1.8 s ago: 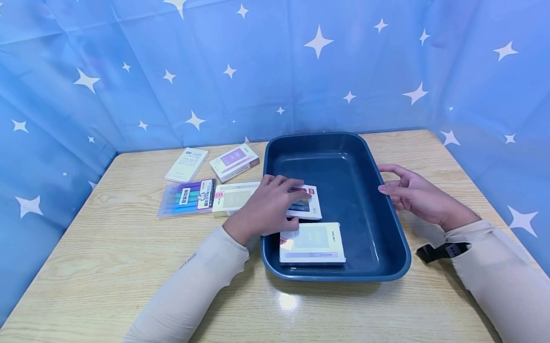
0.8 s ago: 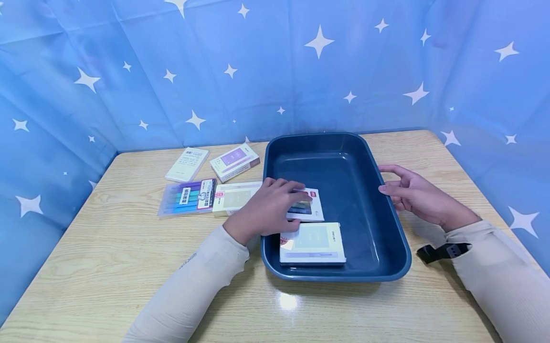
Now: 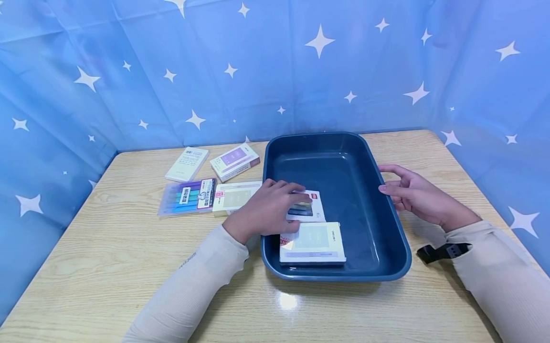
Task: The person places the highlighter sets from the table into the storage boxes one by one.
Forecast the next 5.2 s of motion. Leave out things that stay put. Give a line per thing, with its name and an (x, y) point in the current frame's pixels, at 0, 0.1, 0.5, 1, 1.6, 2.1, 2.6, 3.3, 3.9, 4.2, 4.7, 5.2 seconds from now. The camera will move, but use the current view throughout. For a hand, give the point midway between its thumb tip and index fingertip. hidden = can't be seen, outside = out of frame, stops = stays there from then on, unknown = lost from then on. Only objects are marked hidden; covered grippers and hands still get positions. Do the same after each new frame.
pale yellow highlighter box with pink label: (236, 198) (236, 198) (236, 198) (236, 198) (236, 198) (236, 198) (236, 198) (236, 198) (236, 198) (236, 198) (236, 198) (249, 196)
left hand: (313, 213) (313, 213) (312, 213) (312, 214) (312, 213) (312, 211) (309, 199) (286, 178) (270, 181) (266, 190) (260, 197) (258, 198)

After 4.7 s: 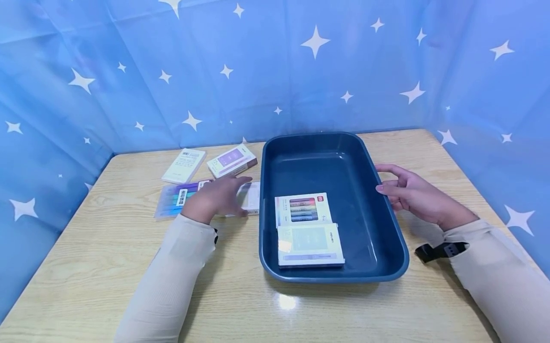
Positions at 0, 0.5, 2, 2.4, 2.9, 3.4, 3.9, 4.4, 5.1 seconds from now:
pale yellow highlighter box with pink label: (245, 198) (244, 198) (239, 193) (238, 187) (236, 184) (234, 180) (241, 178) (245, 177) (253, 174)
left hand: (257, 198) (255, 199) (252, 192) (249, 186) (244, 182) (244, 176) (250, 174) (257, 174) (266, 172)

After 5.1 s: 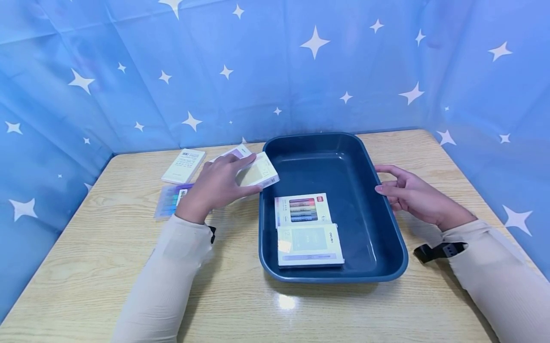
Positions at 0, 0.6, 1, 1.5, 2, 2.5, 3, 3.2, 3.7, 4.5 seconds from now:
pale yellow highlighter box with pink label: (253, 174) (259, 173) (262, 173) (266, 170) (269, 170) (271, 170) (277, 170) (278, 170) (285, 173) (292, 178)
left hand: (266, 172) (272, 172) (276, 172) (281, 170) (283, 170) (285, 170) (292, 170) (293, 170) (300, 174) (310, 180)

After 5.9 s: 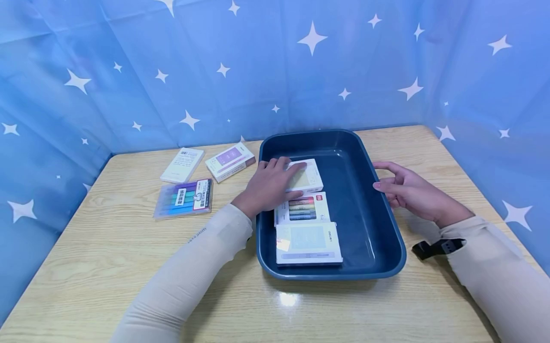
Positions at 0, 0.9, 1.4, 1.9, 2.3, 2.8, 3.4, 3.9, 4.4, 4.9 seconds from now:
left hand: (312, 178) (311, 178) (311, 180) (310, 180) (309, 181) (307, 178) (277, 170) (246, 175) (232, 179) (214, 195)

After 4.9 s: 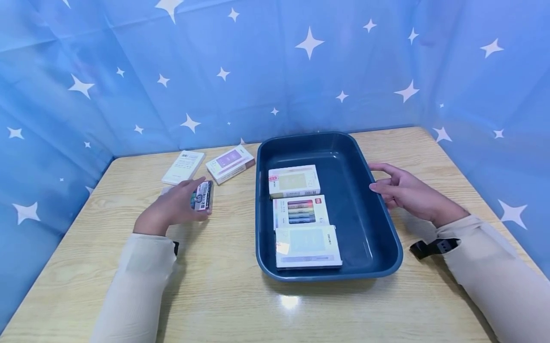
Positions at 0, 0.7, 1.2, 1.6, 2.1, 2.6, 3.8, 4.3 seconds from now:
clear pack of blue and purple highlighters: (189, 198) (188, 200) (189, 202) (192, 204) (194, 206) (195, 206) (204, 200) (210, 196)
left hand: (214, 196) (209, 200) (207, 201) (208, 202) (209, 204) (210, 204) (217, 193) (226, 189)

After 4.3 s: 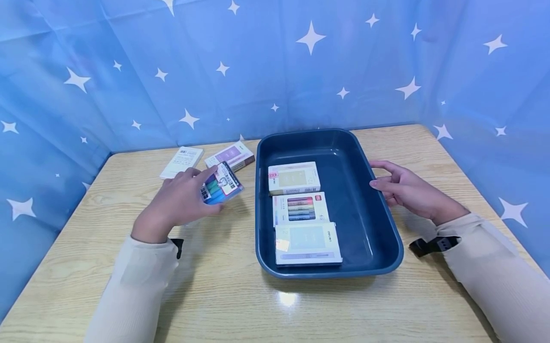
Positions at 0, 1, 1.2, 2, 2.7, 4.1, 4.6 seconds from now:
clear pack of blue and purple highlighters: (212, 190) (235, 198) (239, 200) (252, 201) (257, 202) (274, 209) (283, 210)
left hand: (225, 186) (250, 198) (254, 199) (270, 203) (277, 205) (289, 214) (297, 217)

